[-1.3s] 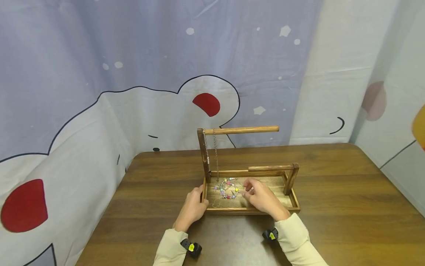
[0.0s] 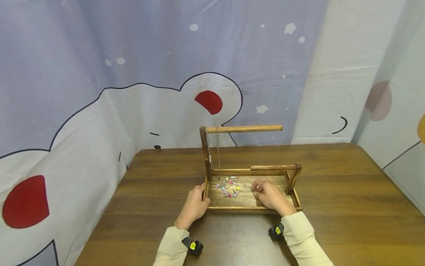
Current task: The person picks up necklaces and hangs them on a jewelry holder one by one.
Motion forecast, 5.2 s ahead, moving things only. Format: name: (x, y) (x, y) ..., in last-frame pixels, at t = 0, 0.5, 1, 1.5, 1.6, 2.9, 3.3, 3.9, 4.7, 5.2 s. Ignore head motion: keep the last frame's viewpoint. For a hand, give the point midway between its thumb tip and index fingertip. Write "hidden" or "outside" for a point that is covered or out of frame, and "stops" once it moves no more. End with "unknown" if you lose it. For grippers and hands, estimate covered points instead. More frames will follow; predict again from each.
thin silver chain necklace: (248, 187) (251, 187) (251, 188) (251, 188) (251, 188) (247, 189) (249, 186) (247, 182) (244, 170) (242, 162)
right hand: (250, 191) (256, 193) (257, 192) (254, 185) (253, 185) (247, 181) (249, 172) (249, 161) (244, 147) (240, 140)

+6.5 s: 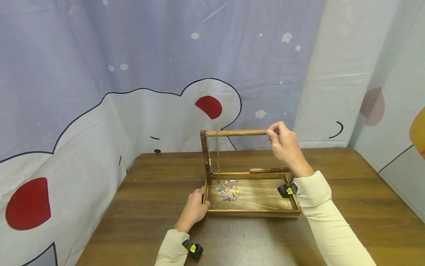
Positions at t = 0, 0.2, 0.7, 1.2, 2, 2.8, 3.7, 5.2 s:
thin silver chain necklace: (266, 154) (270, 151) (276, 150) (277, 149) (270, 151) (249, 150) (227, 150) (227, 154)
right hand: (265, 131) (269, 129) (277, 126) (280, 126) (269, 126) (247, 128) (226, 131) (220, 191)

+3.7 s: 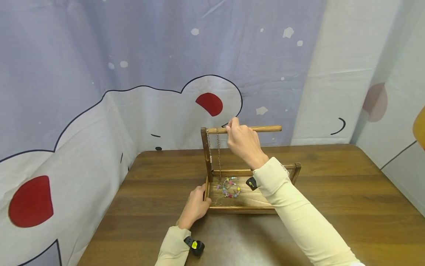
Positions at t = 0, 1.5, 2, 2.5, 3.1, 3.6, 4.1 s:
right hand: (226, 128) (221, 189) (230, 194) (233, 198) (235, 200) (236, 198) (233, 192)

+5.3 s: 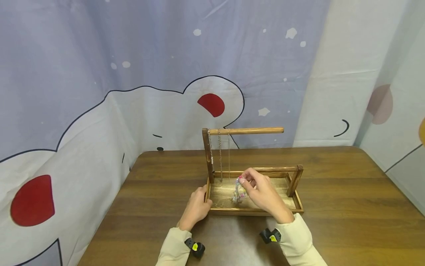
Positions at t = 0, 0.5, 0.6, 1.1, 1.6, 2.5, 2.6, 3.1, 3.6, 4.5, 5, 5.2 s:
colorful beaded loop with dangling pendant chain: (240, 189) (242, 182) (243, 181) (244, 166) (246, 154) (254, 147) (257, 146) (270, 144) (278, 142) (286, 141) (283, 142) (278, 141)
right hand: (238, 180) (240, 170) (240, 167) (241, 152) (243, 140) (253, 132) (256, 131) (269, 130) (279, 126) (288, 123) (282, 122) (276, 123)

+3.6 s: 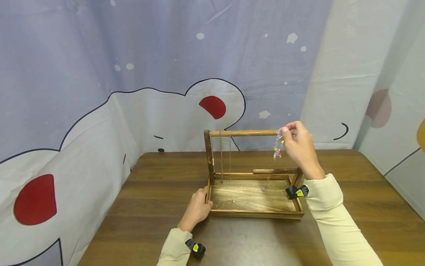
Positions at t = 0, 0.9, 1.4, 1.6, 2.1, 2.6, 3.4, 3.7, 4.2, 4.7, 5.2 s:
colorful beaded loop with dangling pendant chain: (279, 144) (287, 143) (284, 144) (278, 143) (266, 145) (254, 145) (240, 146) stops
right hand: (279, 129) (289, 125) (282, 124) (277, 125) (264, 128) (252, 131) (237, 133) (236, 133) (238, 137) (225, 175) (222, 200)

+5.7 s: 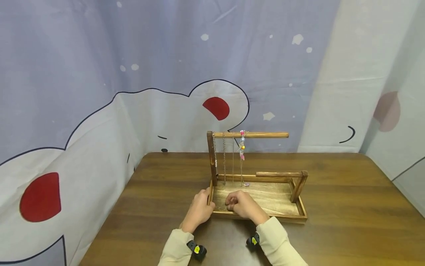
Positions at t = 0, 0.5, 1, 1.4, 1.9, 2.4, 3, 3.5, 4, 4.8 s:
thin gold necklace with small pendant: (224, 207) (225, 207) (228, 207) (230, 206) (231, 202) (231, 199) (233, 199) (237, 186) (246, 178) (259, 166)
right hand: (226, 205) (231, 207) (231, 203) (229, 199) (229, 192) (230, 189) (231, 182) (235, 167) (242, 156) (256, 145)

